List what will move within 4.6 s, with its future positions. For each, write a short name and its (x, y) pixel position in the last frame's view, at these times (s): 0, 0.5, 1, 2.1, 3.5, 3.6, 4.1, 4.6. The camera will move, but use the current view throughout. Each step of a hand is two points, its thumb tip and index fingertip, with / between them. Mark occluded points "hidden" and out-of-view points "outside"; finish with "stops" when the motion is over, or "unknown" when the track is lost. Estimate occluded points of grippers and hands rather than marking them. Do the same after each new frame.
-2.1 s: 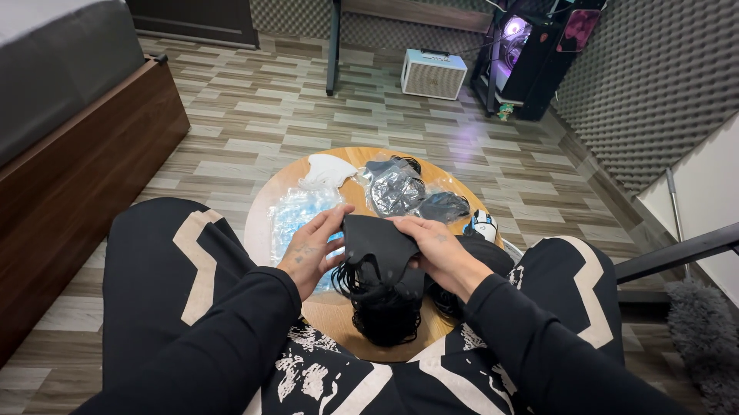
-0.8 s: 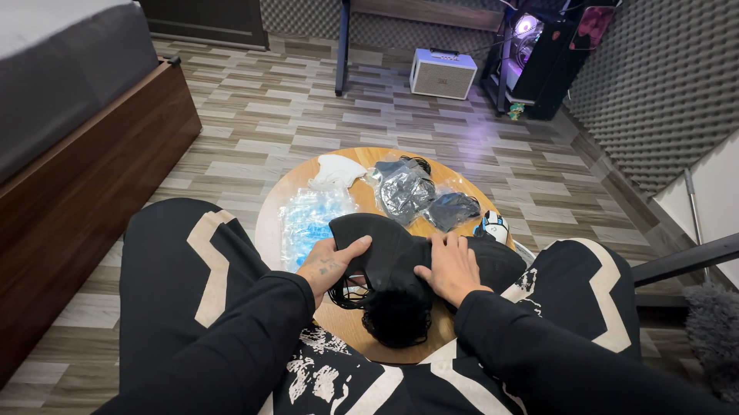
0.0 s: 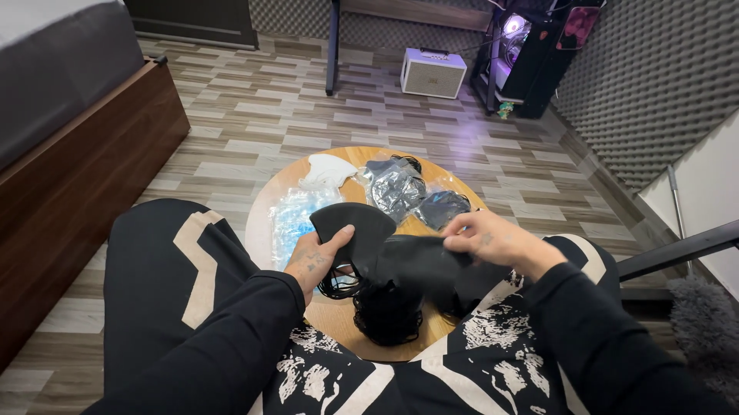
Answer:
stack of black face masks: (353, 236) (358, 242) (364, 243) (373, 245) (371, 240) stops
black face mask: (423, 265) (376, 243) (375, 242) hidden hidden hidden hidden hidden
left hand: (353, 227)/(348, 239) (367, 233)/(363, 244) (367, 227)/(367, 246) (339, 202)/(349, 204) (372, 238)/(366, 251) (374, 239)/(367, 251) (372, 238)/(368, 251) (369, 233)/(366, 248)
right hand: (447, 244)/(447, 242) (394, 222)/(399, 216) (395, 222)/(399, 221) (396, 226)/(383, 228) (413, 251)/(414, 239) (409, 260)/(419, 241) (415, 255)/(428, 237) (424, 237)/(426, 234)

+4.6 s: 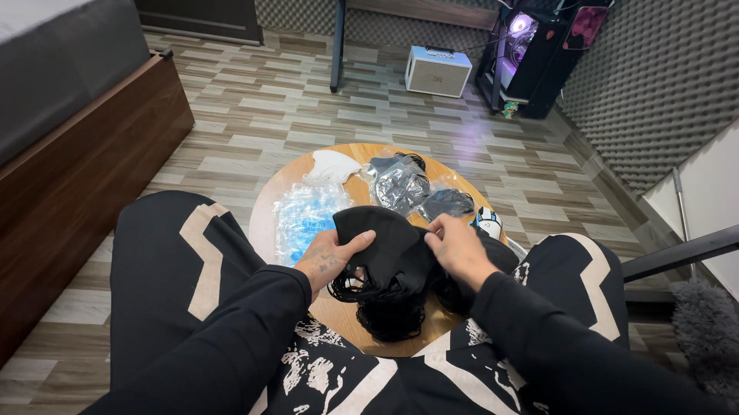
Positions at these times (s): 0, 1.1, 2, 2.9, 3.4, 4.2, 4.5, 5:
black face mask: (419, 256) (387, 244) (385, 245) hidden hidden hidden hidden hidden
left hand: (375, 234)/(371, 248) (376, 237)/(373, 250) (376, 215)/(371, 228) (351, 197)/(361, 201) (384, 232)/(380, 240) (368, 232)/(365, 242) stops
right hand: (429, 239)/(430, 236) (401, 221)/(407, 219) (398, 213)/(395, 214) (405, 213)/(393, 216) (397, 212)/(393, 209) (408, 268)/(423, 241) (417, 258)/(429, 237) (435, 246)/(435, 233)

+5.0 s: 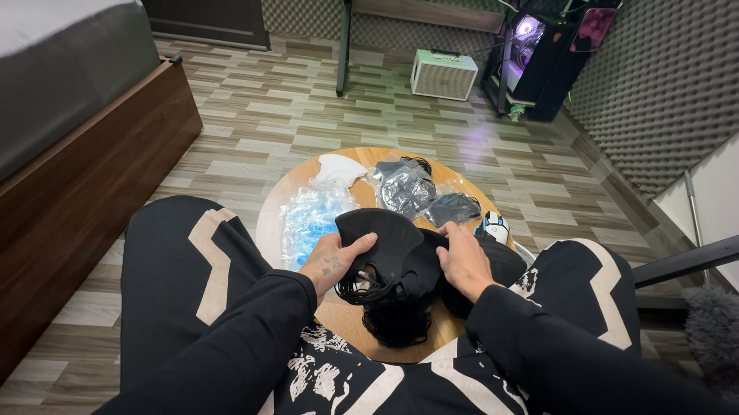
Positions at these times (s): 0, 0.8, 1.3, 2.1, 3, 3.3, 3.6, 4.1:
stack of black face masks: (378, 240) (371, 231) (372, 237) (387, 245) (390, 249) (384, 249) (386, 245) (371, 236)
black face mask: (424, 258) (423, 276) (395, 247) (391, 247) hidden hidden hidden hidden
left hand: (373, 237)/(370, 245) (367, 229)/(362, 240) (375, 238)/(373, 244) (373, 183)/(373, 215) (361, 209)/(371, 209) (352, 200)/(368, 205) (353, 203)/(362, 219) (371, 228)/(361, 241)
right hand: (439, 250)/(439, 237) (426, 247)/(413, 248) (411, 222)/(407, 213) (405, 220)/(411, 213) (407, 221)/(397, 234) (400, 221)/(393, 237) (397, 214)/(394, 226) (415, 227)/(413, 233)

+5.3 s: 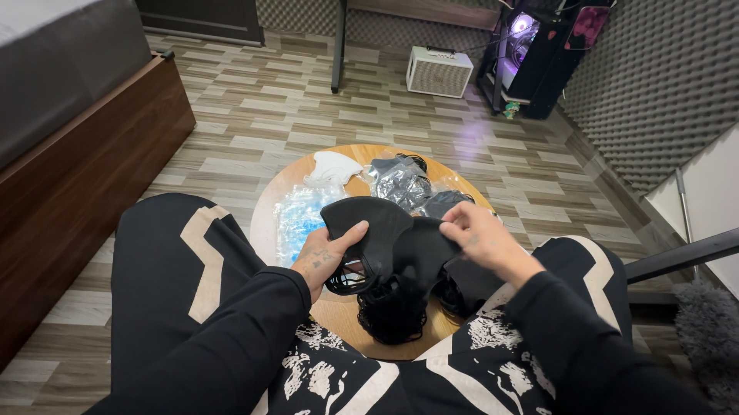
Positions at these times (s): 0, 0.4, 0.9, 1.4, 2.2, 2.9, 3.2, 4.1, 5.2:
stack of black face masks: (365, 228) (362, 225) (365, 235) (373, 242) (385, 245) (384, 249) (383, 249) (357, 231) (358, 232)
black face mask: (423, 250) (427, 270) (379, 240) (380, 242) hidden hidden hidden hidden hidden
left hand: (367, 223)/(357, 233) (364, 219)/(354, 229) (364, 233)/(357, 237) (377, 236)/(373, 248) (374, 226)/(374, 246) (358, 207)/(367, 208) (356, 203)/(368, 207) (354, 231)/(347, 239) (356, 232)/(351, 239)
right hand: (446, 229)/(448, 226) (449, 246)/(443, 245) (396, 215)/(401, 213) (394, 216)/(402, 219) (390, 216)/(393, 230) (400, 224)/(391, 243) (396, 222)/(389, 243) (412, 252)/(419, 240) (438, 245)/(434, 233)

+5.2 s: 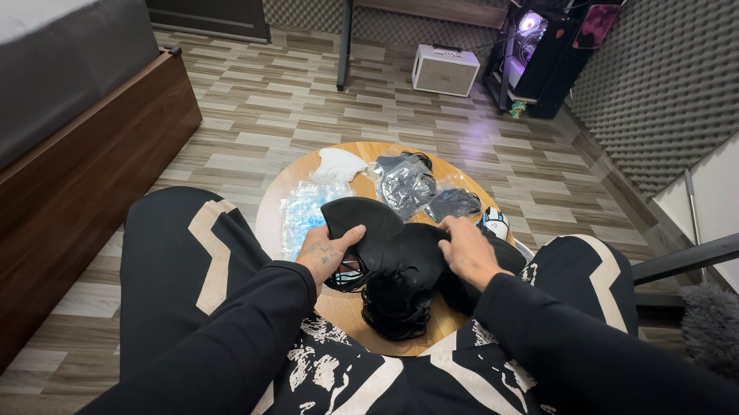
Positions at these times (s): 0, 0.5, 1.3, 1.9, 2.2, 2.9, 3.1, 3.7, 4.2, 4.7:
stack of black face masks: (363, 228) (362, 226) (371, 235) (385, 237) (389, 238) (389, 242) (392, 244) (388, 236) (416, 249) (419, 248)
black face mask: (416, 251) (419, 252) (382, 236) (388, 237) (392, 239) hidden hidden hidden hidden hidden
left hand: (361, 229)/(355, 235) (360, 227)/(355, 234) (373, 229)/(367, 239) (378, 206)/(384, 237) (384, 219)/(384, 245) (357, 195)/(369, 201) (359, 186)/(369, 192) (362, 234)/(336, 235) (315, 233)/(276, 240) (303, 245)/(263, 244)
right hand: (442, 243)/(439, 231) (447, 238)/(439, 228) (404, 221)/(407, 215) (400, 212)/(410, 210) (400, 205)/(408, 200) (403, 215)/(397, 230) (400, 214)/(397, 222) (387, 228)/(398, 226) (413, 233)/(433, 236) (425, 230)/(444, 238)

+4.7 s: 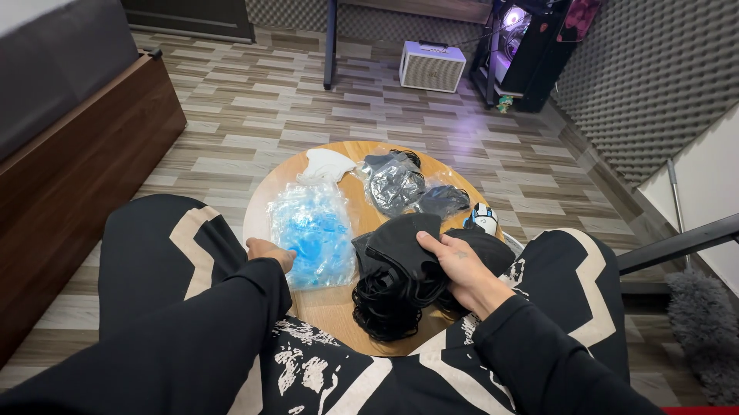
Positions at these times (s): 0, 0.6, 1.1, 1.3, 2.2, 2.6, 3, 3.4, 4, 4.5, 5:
stack of black face masks: (408, 247) (412, 246) (409, 245) (407, 245) (426, 179) (422, 196) (408, 231) (387, 258) (395, 232) (390, 223) (374, 211)
clear plastic bag: (312, 236) (312, 236) (315, 237) (316, 238) (365, 232) (381, 240) (380, 243) (382, 255) (393, 230) (396, 225) (389, 214)
left hand: (293, 247)/(252, 247) (291, 248)/(277, 230) (313, 227)/(308, 228) (321, 228)/(318, 223) (362, 218)/(364, 199) (377, 224)/(379, 207) (380, 221)/(383, 206) (398, 237)/(397, 204) (383, 231)/(378, 224) (391, 227)/(380, 224) (374, 212)/(365, 212)
right hand: (412, 228)/(433, 236) (416, 227)/(439, 235) (416, 233)/(429, 238) (417, 235)/(420, 240) (439, 168)/(441, 165) (427, 180)/(428, 174) (409, 226)/(406, 216) (400, 242)/(396, 239) (410, 215)/(410, 221) (407, 214)/(404, 214) (421, 196)/(411, 209)

